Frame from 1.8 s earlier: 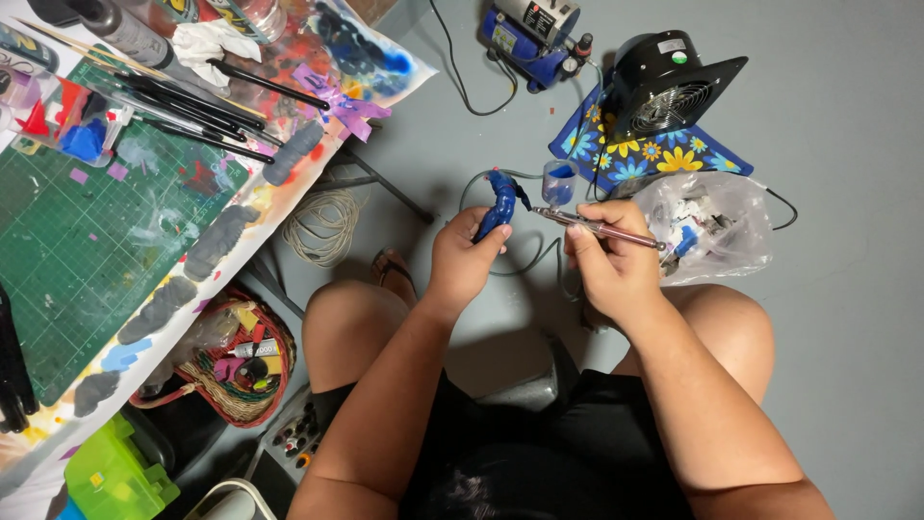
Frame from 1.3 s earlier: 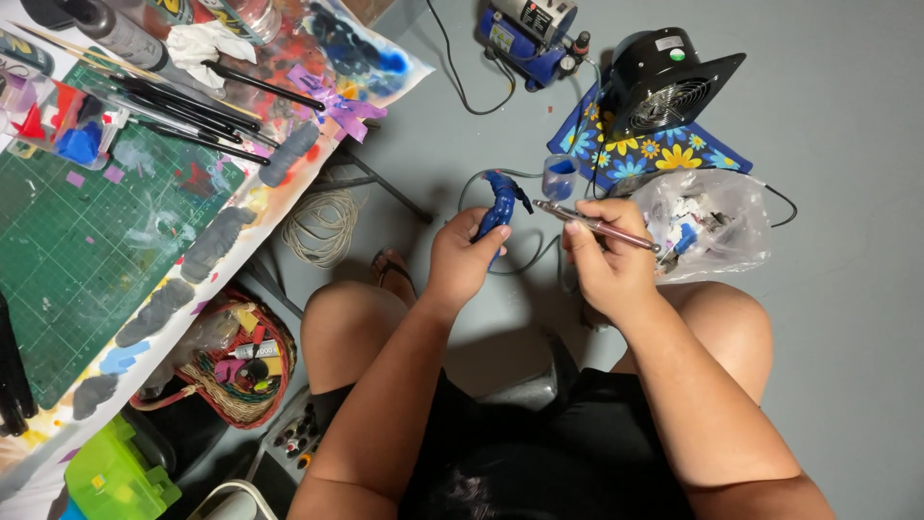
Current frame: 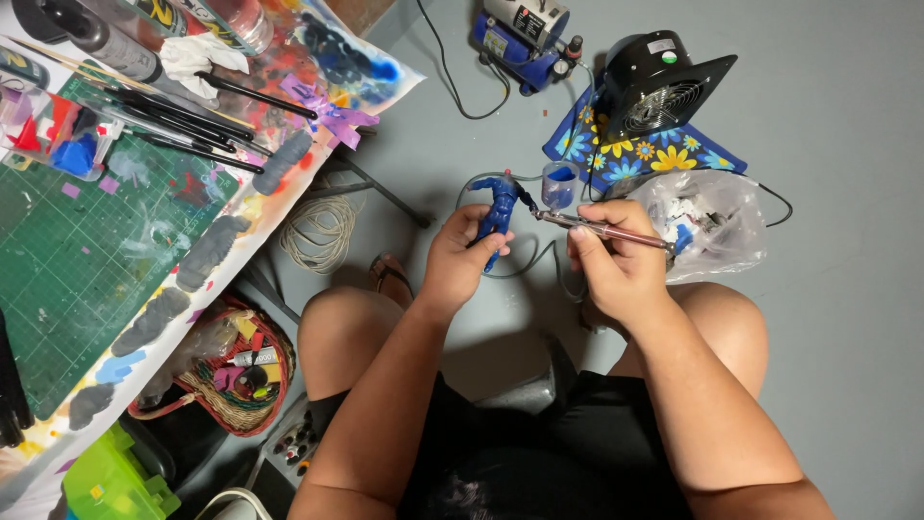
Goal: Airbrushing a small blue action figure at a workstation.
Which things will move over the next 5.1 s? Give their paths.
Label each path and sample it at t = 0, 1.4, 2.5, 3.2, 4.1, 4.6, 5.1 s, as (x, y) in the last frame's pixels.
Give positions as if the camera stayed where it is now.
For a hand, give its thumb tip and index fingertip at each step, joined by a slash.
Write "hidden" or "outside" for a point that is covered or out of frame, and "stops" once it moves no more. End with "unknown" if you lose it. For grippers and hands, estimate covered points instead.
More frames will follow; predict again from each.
airbrush with blue paint cup: (595, 227) (587, 227) (588, 225) (583, 232) (616, 196) (607, 207) (607, 202)
left hand: (502, 234)/(492, 214) (501, 232)/(490, 217) (498, 233)/(488, 219) (500, 232)/(490, 218) (515, 249)/(500, 220) (514, 246)/(500, 219) (503, 231)/(491, 213)
right hand: (577, 229)/(581, 211) (571, 227)/(576, 212) (572, 227)/(578, 212) (565, 232)/(572, 218) (595, 188)/(590, 174) (588, 194)/(579, 186) (598, 203)/(595, 176)

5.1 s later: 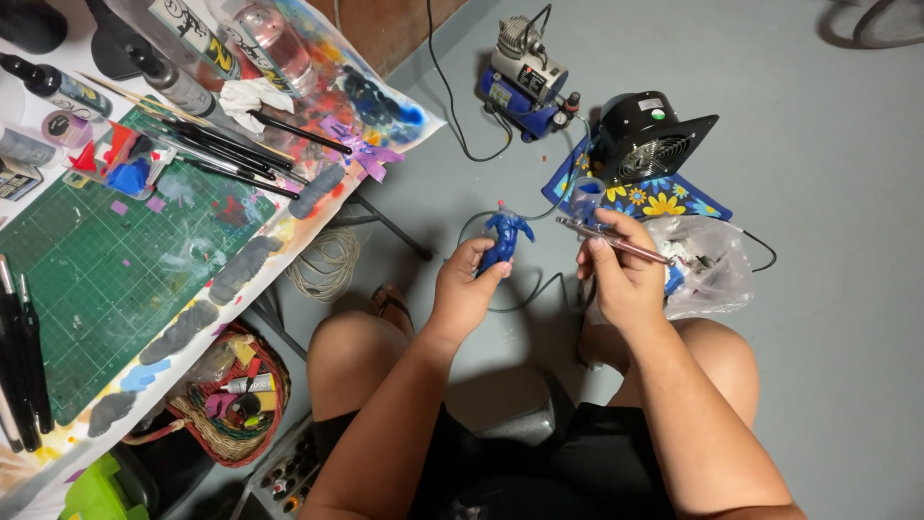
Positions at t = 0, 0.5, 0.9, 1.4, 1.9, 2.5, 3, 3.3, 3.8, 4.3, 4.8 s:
blue action figure: (504, 244) (509, 247) (511, 249) (511, 249) (505, 247) (507, 256) (513, 264) (508, 252) (507, 248) (498, 244) (496, 242)
airbrush with blue paint cup: (606, 238) (595, 256) (592, 261) (592, 255) (615, 243) (604, 244) (605, 248) (633, 260) (593, 274) (599, 261) (596, 251)
left hand: (508, 264)/(498, 246) (510, 268)/(500, 249) (511, 268)/(501, 249) (512, 268)/(501, 249) (510, 266)/(504, 247) (503, 275)/(507, 259) (509, 284)/(513, 268) (509, 272)/(508, 251) (510, 265)/(509, 250) (503, 259)/(496, 245) (497, 268)/(493, 246)
right hand: (598, 239)/(595, 215) (580, 257)/(586, 241) (573, 261)/(578, 246) (576, 256)/(581, 242) (598, 241)/(601, 220) (569, 240)/(579, 217) (573, 245)/(578, 225) (615, 258)/(619, 230) (573, 275)/(577, 258) (582, 261)/(584, 241) (582, 252)/(583, 232)

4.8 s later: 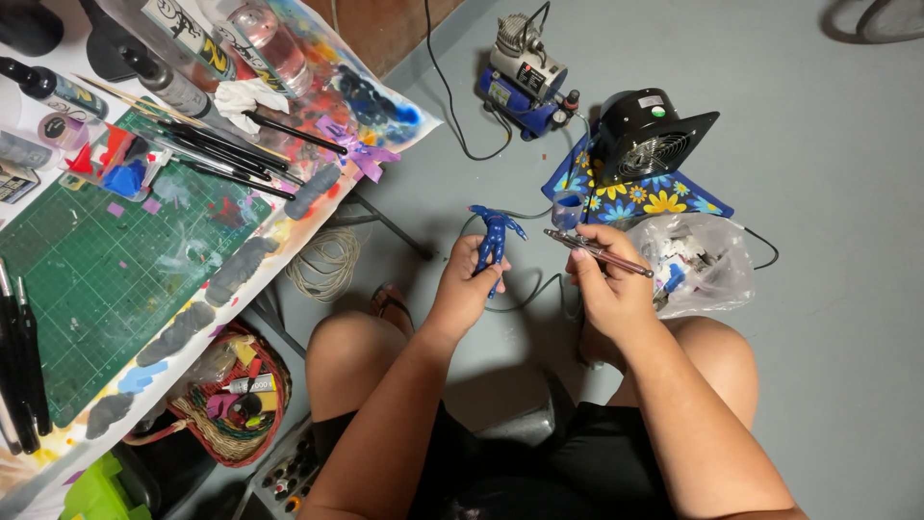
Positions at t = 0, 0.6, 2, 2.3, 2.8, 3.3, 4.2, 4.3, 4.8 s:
blue action figure: (494, 241) (495, 234) (473, 234) (466, 235) (450, 230) (453, 231) (461, 233) stops
airbrush with blue paint cup: (593, 250) (600, 247) (535, 267) (533, 269) (562, 265) (557, 272) (542, 269) stops
left hand: (495, 268)/(491, 245) (510, 280)/(504, 242) (479, 243)/(483, 244) (472, 238)/(474, 240) (466, 233)/(465, 233) (471, 236)/(465, 239) (473, 242)/(467, 245) stops
right hand: (579, 251)/(580, 231) (587, 246)/(589, 226) (511, 264)/(517, 256) (509, 264)/(514, 257) (540, 252)/(532, 245) (543, 271)/(546, 252) (529, 270)/(533, 260) stops

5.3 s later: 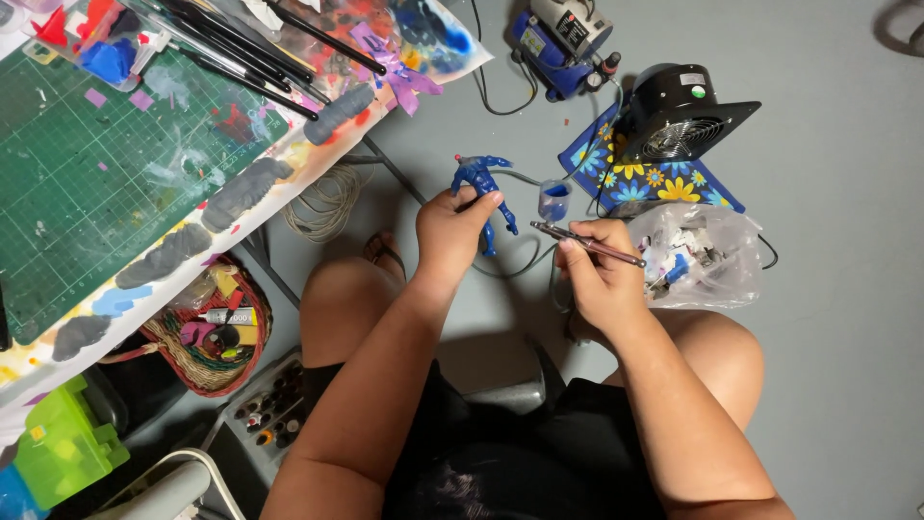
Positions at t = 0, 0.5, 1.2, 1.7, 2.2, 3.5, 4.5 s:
airbrush with blue paint cup: (582, 241) (591, 240) (585, 246) (566, 254) (560, 258) (572, 254) (633, 248)
left hand: (499, 196)/(486, 200) (494, 192)/(473, 196) (491, 190)/(472, 194) (501, 189)/(485, 192) (500, 188)/(481, 192) (488, 189)/(480, 193) (490, 183)/(498, 185)
right hand: (566, 241)/(572, 231) (574, 239)/(579, 227) (569, 244)/(575, 232) (548, 253)/(554, 241) (542, 257)/(546, 247) (555, 253)/(560, 242) (617, 244)/(623, 223)

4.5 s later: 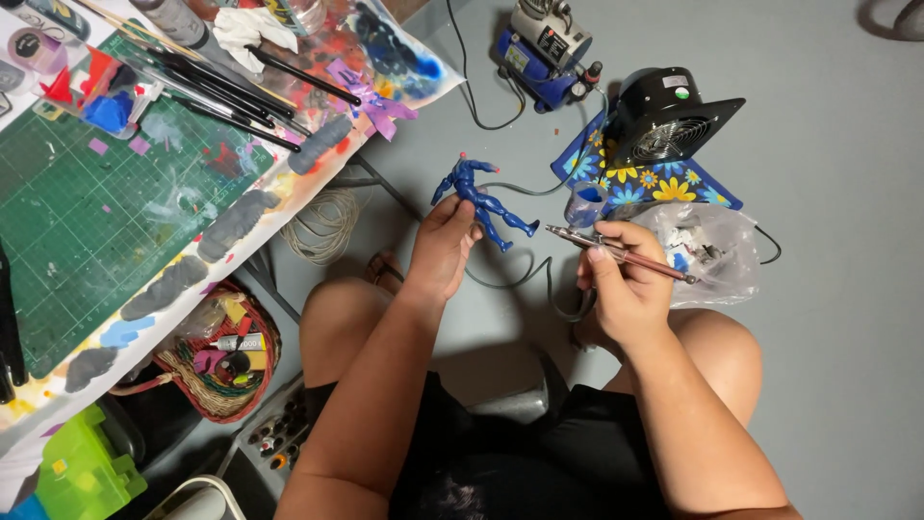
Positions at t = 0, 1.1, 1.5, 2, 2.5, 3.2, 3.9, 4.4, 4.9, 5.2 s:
blue action figure: (471, 195) (480, 213) (486, 205) (502, 216) (511, 216) (513, 222) (510, 222) (487, 214) (483, 224) (483, 227)
airbrush with blue paint cup: (612, 251) (621, 243) (624, 237) (638, 233) (648, 231) (651, 233) (648, 233) (644, 232) stops
left hand: (472, 197)/(481, 199) (459, 201)/(483, 203) (474, 207)/(492, 202) (511, 229)/(508, 214) (512, 236)/(501, 213) (516, 236)/(509, 219) (504, 223)/(505, 217) (476, 211)/(488, 204) (498, 221)/(497, 216) (480, 217)/(502, 217)
right hand: (597, 248)/(600, 227) (604, 240)/(609, 219) (607, 235)/(613, 215) (617, 225)/(624, 204) (628, 222)/(637, 200) (629, 223)/(638, 202) (629, 224)/(638, 203) (624, 225)/(633, 203) stops

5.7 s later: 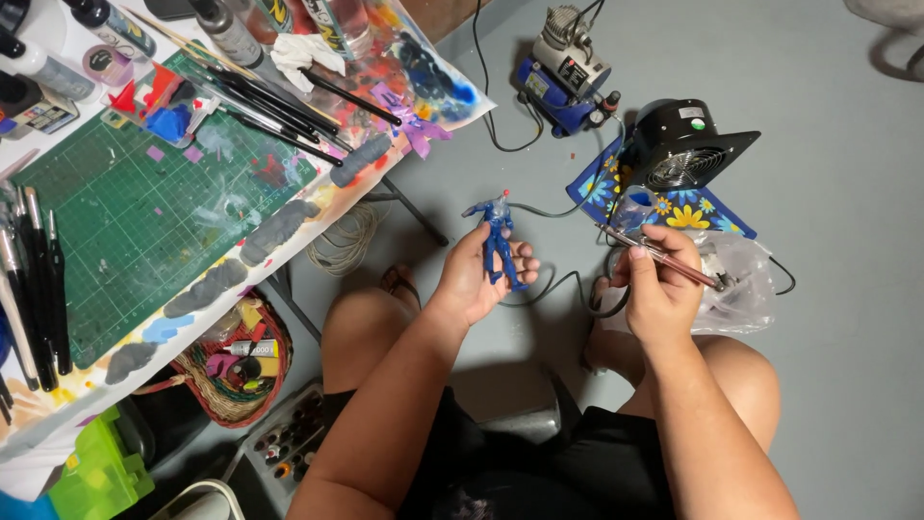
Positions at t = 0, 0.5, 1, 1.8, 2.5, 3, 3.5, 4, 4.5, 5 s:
blue action figure: (497, 237) (497, 246) (505, 243) (519, 249) (556, 278) (558, 284) (558, 286) (560, 286) (566, 285) (569, 291)
airbrush with blue paint cup: (655, 254) (653, 256) (658, 256) (653, 257) (589, 261) (597, 264) (596, 266) (594, 265) (589, 258) (581, 262)
left hand: (488, 223)/(509, 234) (489, 219)/(499, 234) (500, 235)/(525, 238) (516, 241)/(536, 239) (561, 275)/(568, 267) (551, 270)/(552, 255) (547, 266)/(553, 258) (543, 263)/(553, 260) (547, 266)/(549, 247) (541, 267)/(541, 251)
right hand: (638, 247)/(649, 229) (637, 247)/(645, 230) (639, 247)/(649, 229) (633, 249)/(644, 230) (554, 273)/(561, 250) (562, 275)/(567, 258) (562, 275)/(565, 259) (563, 276)/(566, 259) (576, 264)/(573, 258) (579, 265)/(572, 261)

